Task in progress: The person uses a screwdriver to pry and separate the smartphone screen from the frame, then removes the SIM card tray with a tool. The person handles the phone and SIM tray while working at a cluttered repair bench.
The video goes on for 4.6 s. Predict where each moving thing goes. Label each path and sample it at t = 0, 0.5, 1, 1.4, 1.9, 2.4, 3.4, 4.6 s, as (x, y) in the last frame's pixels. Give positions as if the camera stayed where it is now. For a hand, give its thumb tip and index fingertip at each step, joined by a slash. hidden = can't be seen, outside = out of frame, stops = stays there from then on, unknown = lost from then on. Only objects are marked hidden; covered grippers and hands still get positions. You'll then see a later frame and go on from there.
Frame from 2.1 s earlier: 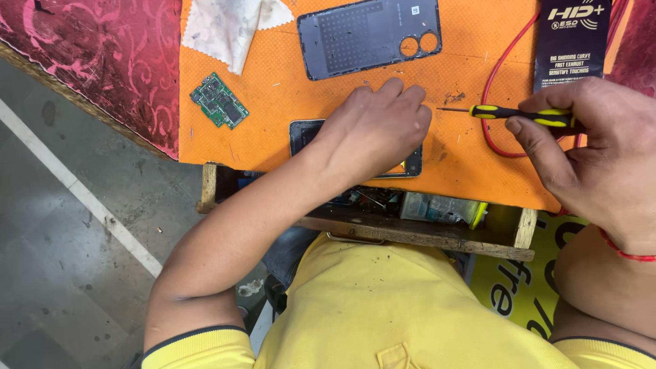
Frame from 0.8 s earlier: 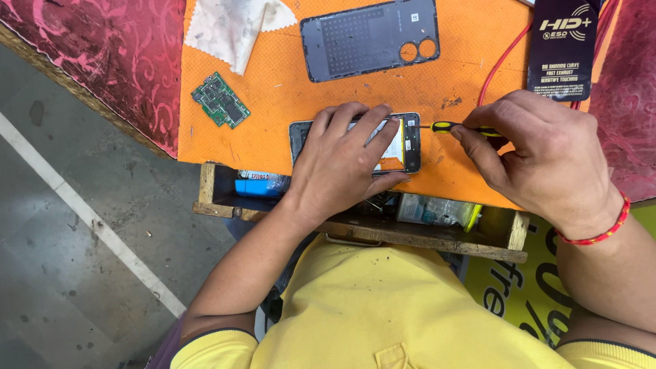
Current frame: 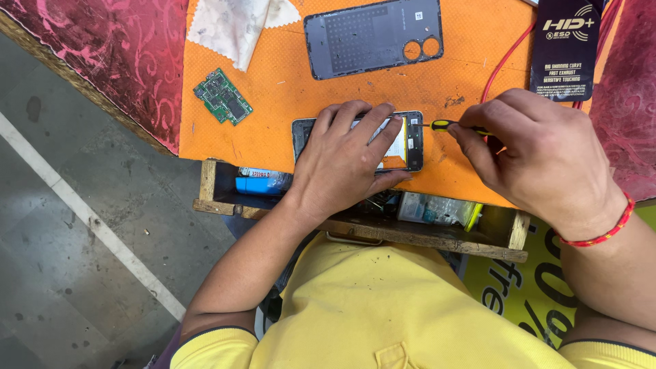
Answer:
yellow and black screwdriver: (464, 127) (424, 110) (430, 112) (488, 115) (477, 140) (462, 135) hidden hidden
left hand: (404, 177)/(395, 119) (401, 173)/(394, 117) (406, 157)/(400, 120) (395, 126)/(398, 127) (354, 70)/(359, 68) (394, 148)/(384, 110) (400, 173)/(384, 111) (396, 171)/(385, 109)
right hand: (455, 132)/(470, 127) (442, 120)/(442, 98) (453, 120)/(445, 100) (488, 125)/(501, 105) (474, 145)/(488, 134) (451, 145)/(472, 140) (436, 149)/(434, 129) (445, 128)/(434, 112)

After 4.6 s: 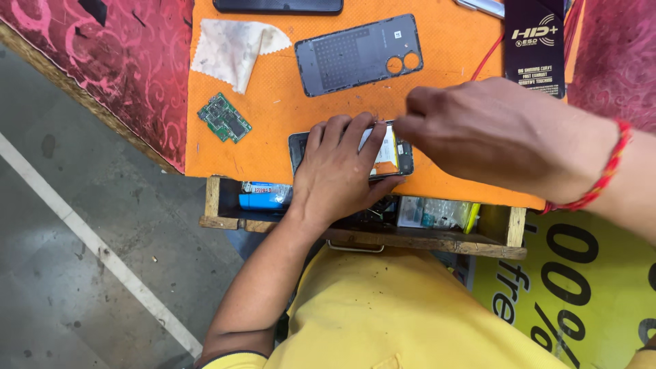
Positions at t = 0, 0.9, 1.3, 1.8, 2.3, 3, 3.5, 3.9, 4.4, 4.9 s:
yellow and black screwdriver: hidden hidden (481, 124) (481, 134) (479, 136) (470, 140) (474, 136) (475, 136) (465, 142) (462, 141)
left hand: (396, 179)/(381, 121) (396, 177)/(381, 125) (390, 145)/(384, 145) (387, 151)/(384, 134) (389, 145)/(385, 135) (366, 94)/(358, 85) (398, 144)/(394, 135) (397, 139)/(392, 135) (396, 135)/(390, 129) (348, 63)/(347, 64)
right hand: (438, 136)/(427, 121) (437, 134)/(415, 120) (476, 137)/(477, 115) (478, 143)/(487, 124) (475, 144)/(484, 124) (465, 149)/(472, 133) (471, 145)/(484, 134) (473, 143)/(485, 132) (464, 148)/(471, 136) (464, 149)/(469, 141)

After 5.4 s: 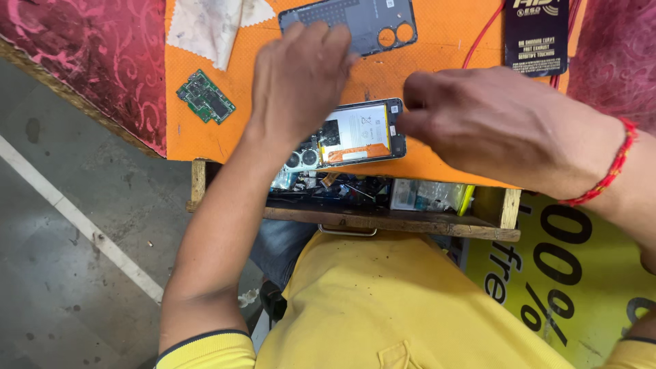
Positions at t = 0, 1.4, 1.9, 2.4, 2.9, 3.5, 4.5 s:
yellow and black screwdriver: hidden hidden (411, 102) (409, 99) (405, 101) (471, 101) (478, 128)
left hand: (358, 64)/(337, 58) (375, 163)/(355, 106) (377, 158)/(358, 103) (379, 154)/(360, 99) (380, 125)/(388, 103) (377, 114)/(379, 110) (390, 114)/(382, 107)
right hand: (436, 138)/(432, 119) (446, 115)/(425, 107) (434, 109)/(443, 87) (427, 101)/(437, 77) (425, 102)/(419, 76) (468, 112)/(475, 78) (469, 134)/(492, 109)

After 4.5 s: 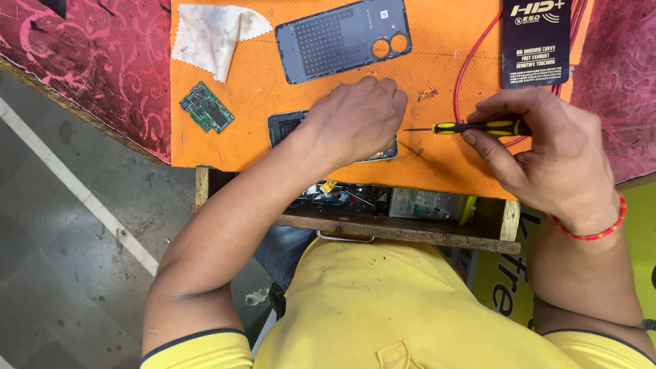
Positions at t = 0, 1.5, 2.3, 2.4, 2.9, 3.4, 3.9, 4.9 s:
yellow and black screwdriver: (474, 128) (440, 126) (402, 125) hidden hidden hidden (445, 102) (458, 134)
left hand: (388, 116)/(381, 109) (348, 73)/(334, 67) (381, 156)/(361, 115) (381, 154)/(360, 114) (381, 154)/(361, 116) (380, 155)/(362, 115) (384, 136)/(381, 134) (351, 104)/(352, 65)
right hand: (465, 134)/(486, 109) (440, 136)/(446, 121) (426, 144)/(432, 108) (422, 136)/(423, 116) (426, 128)/(413, 111) (418, 124)/(409, 106) (443, 121)/(452, 96) (452, 127)/(510, 119)

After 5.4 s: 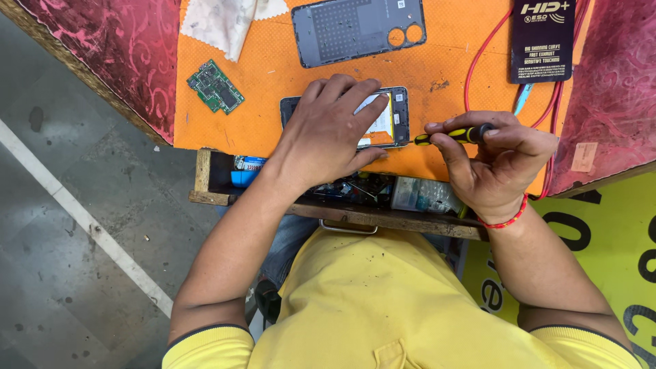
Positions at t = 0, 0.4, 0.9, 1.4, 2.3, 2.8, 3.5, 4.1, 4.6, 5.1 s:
yellow and black screwdriver: (453, 135) (441, 144) (421, 146) (427, 145) (408, 146) (412, 138) (503, 124) (478, 96) (474, 108) (473, 108)
smartphone without back cover: (345, 121) (344, 123) (345, 122) (347, 121) (347, 122) (341, 123) (348, 120) (348, 120) (350, 123) (376, 86)
left hand: (381, 156)/(381, 99) (380, 157)/(380, 99) (381, 156)/(382, 101) (381, 157)/(384, 101) (381, 156)/(387, 100) (380, 150)/(391, 132) (396, 148)/(391, 143) (334, 32)/(344, 24) (358, 151)/(365, 101) (361, 112)/(363, 79)
right hand: (436, 138)/(492, 135) (417, 145)/(469, 144) (417, 149)/(457, 142) (429, 148)/(436, 127) (435, 147)/(422, 129) (424, 139)/(421, 119) (491, 131)/(523, 111) (484, 111)/(488, 112) (478, 113)/(486, 113) (451, 129)/(469, 112)

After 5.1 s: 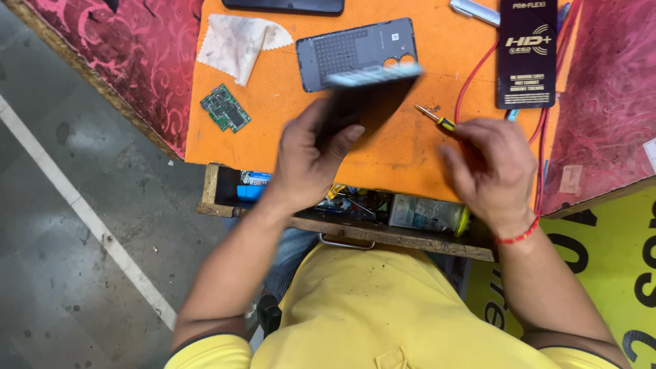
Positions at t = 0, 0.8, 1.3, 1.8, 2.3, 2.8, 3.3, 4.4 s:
smartphone without back cover: (367, 106) (328, 134) (330, 137) (337, 127) (338, 123) (338, 125) (339, 126) (341, 132)
silver utility knife: (477, 11) (477, 11) (474, 53) (471, 91) (469, 127) (474, 199) (472, 215) (462, 158)
left hand: (353, 130)/(355, 99) (337, 134)/(312, 105) (336, 140)/(320, 102) (346, 126)/(320, 105) (349, 124)/(324, 107) (350, 126)/(321, 103) (351, 128)/(322, 103) (362, 138)/(330, 105)
right hand: (439, 145)/(455, 129) (505, 41)/(499, 39) unknown

